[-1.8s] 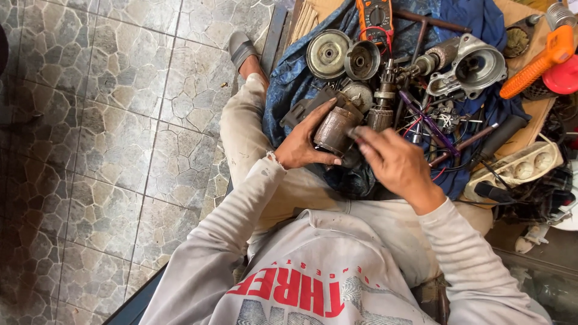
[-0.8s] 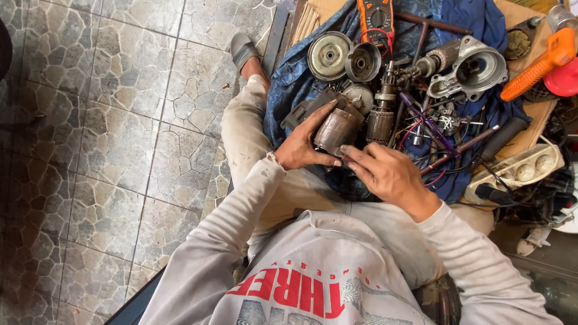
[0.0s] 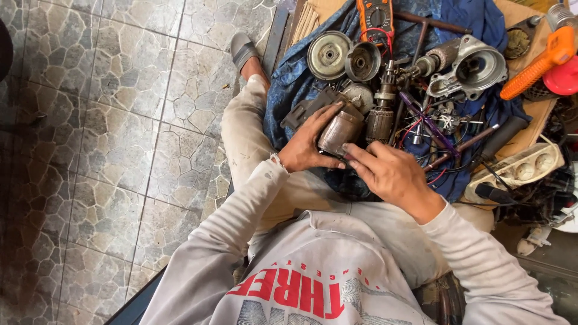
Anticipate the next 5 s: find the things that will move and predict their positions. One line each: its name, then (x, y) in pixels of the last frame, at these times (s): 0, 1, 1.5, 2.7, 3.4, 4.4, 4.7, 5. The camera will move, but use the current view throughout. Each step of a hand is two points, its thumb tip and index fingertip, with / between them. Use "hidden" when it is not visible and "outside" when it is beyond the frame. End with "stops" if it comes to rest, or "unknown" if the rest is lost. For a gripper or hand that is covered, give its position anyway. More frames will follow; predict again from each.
red-handled utility knife: (352, 154) (355, 145) (362, 136) (358, 151) (355, 152) (372, 137) (372, 124) (373, 117)
right hand: (353, 163)/(348, 147) (360, 158)/(355, 140) (367, 151)/(366, 131) (362, 164)/(359, 145) (367, 158)/(359, 142) (368, 142)/(370, 132) (361, 124)/(370, 121) (362, 119)/(371, 113)

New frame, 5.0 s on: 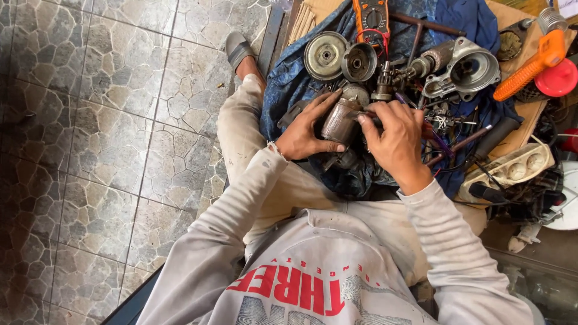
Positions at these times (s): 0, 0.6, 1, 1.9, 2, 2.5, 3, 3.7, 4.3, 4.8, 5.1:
red-handled utility knife: (370, 116) (370, 121) (363, 133) (374, 117) (360, 138) (363, 132) (370, 126) (362, 132) (355, 134) stops
right hand: (360, 118)/(368, 112) (354, 128)/(365, 126) (348, 135)/(361, 132) (360, 118)/(375, 119) (343, 137)/(355, 136) (352, 131)/(365, 130) (358, 127)/(370, 126) (350, 132)/(361, 131) (344, 134)/(356, 131) (351, 134)/(363, 131) (350, 131)/(363, 130)

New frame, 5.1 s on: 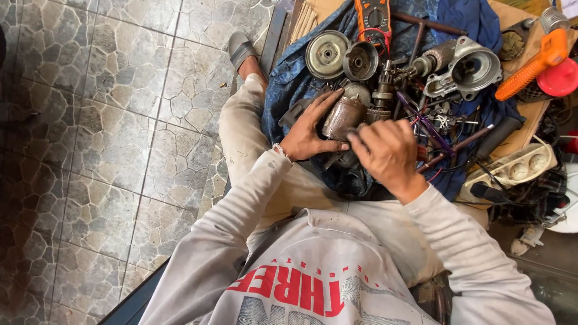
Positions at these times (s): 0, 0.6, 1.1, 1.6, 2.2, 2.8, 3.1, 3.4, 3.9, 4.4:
red-handled utility knife: (359, 134) (360, 121) (358, 131) (360, 128) (352, 133) (363, 122) (367, 121) (370, 125) (368, 124) (363, 136)
right hand: (351, 132)/(364, 131) (352, 122)/(368, 125) (350, 133)/(362, 133) (349, 130)/(364, 131) (346, 132)/(362, 135) (354, 125)/(365, 125) (357, 124)/(369, 122) (358, 127)/(367, 123) (356, 126)/(364, 119) (348, 134)/(356, 128)

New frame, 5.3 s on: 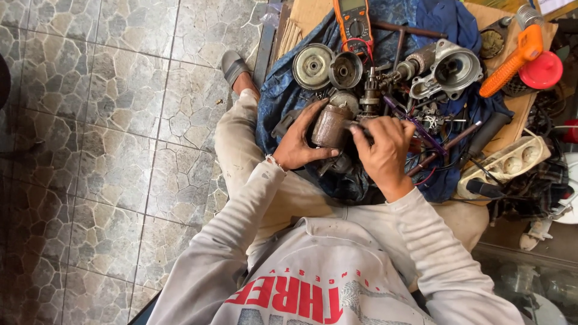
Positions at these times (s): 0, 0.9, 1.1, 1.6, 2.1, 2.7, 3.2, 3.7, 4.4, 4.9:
red-handled utility knife: (363, 127) (354, 135) (356, 127) (353, 133) (346, 138) (345, 141) (341, 143) (351, 134) (388, 138) (388, 138)
purple toothbrush: (418, 129) (418, 129) (418, 129) (418, 129) (418, 129) (418, 129) (418, 129) (418, 129) (418, 129) (409, 118)
right hand: (350, 129)/(360, 124) (342, 135)/(352, 131) (348, 129)/(358, 125) (343, 136)/(352, 130) (335, 139)/(344, 134) (338, 140)/(345, 133) (334, 143)/(342, 138) (346, 132)/(355, 127) (400, 105)/(409, 103) (407, 123)/(409, 114)

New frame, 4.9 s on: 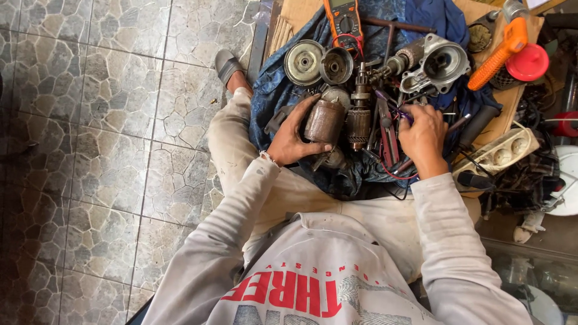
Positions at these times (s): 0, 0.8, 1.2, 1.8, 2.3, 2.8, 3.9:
purple toothbrush: (403, 115) (344, 147) (361, 154) (356, 151) (346, 143) (368, 118) (341, 140)
right hand: (401, 121)/(403, 112) (352, 158)/(344, 151) (370, 163)/(363, 155) (365, 161)/(357, 153) (355, 151)/(348, 145) (378, 126)/(369, 119) (348, 145)/(345, 140)

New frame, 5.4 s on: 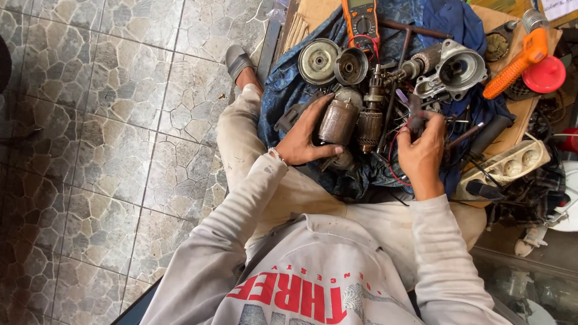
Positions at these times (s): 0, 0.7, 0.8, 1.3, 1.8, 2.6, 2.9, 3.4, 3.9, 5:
red-handled utility knife: (416, 119) (371, 123) (364, 133) (359, 136) (359, 134) (357, 139) (356, 138) (358, 142) (362, 141) (359, 136)
right hand: (407, 130)/(421, 113) (360, 126)/(365, 113) (353, 137)/(359, 123) (347, 143)/(354, 129) (349, 139)/(357, 125) (345, 146)/(352, 131) (345, 143)/(352, 128) (348, 147)/(355, 134) (351, 145)/(359, 132) (349, 141)/(355, 128)

